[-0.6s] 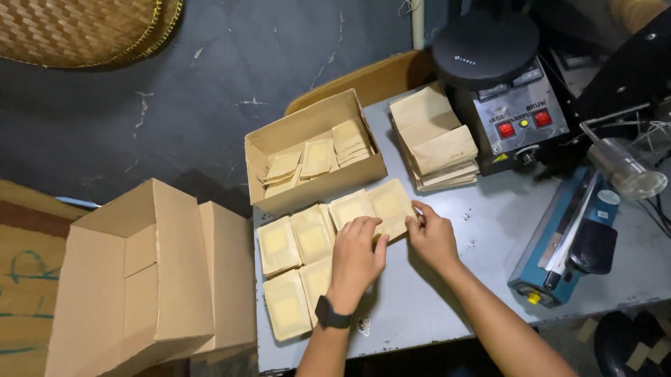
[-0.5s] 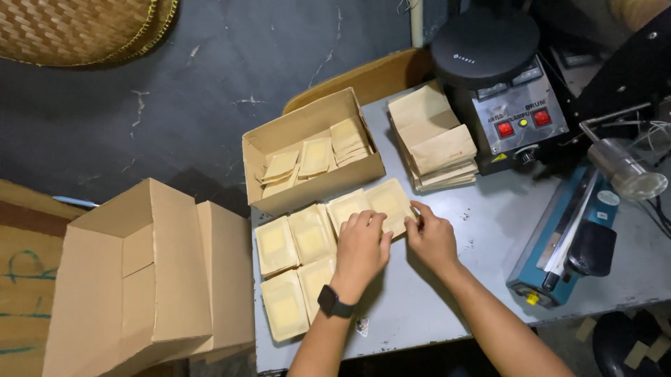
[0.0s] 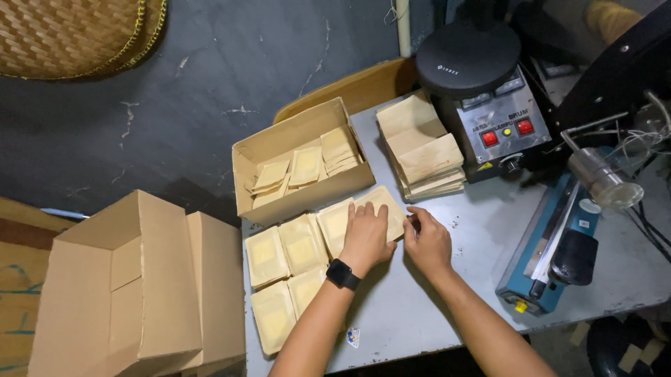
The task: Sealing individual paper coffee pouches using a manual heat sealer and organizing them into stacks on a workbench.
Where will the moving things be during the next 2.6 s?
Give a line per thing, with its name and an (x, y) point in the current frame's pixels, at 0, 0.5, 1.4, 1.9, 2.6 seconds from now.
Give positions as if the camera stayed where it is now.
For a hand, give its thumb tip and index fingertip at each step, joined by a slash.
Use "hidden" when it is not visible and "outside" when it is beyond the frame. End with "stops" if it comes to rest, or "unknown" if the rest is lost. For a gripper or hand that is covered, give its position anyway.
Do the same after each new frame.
left hand: (394, 246)/(382, 208) (389, 240)/(382, 206) (388, 225)/(381, 204) (393, 239)/(384, 208) (399, 240)/(382, 188)

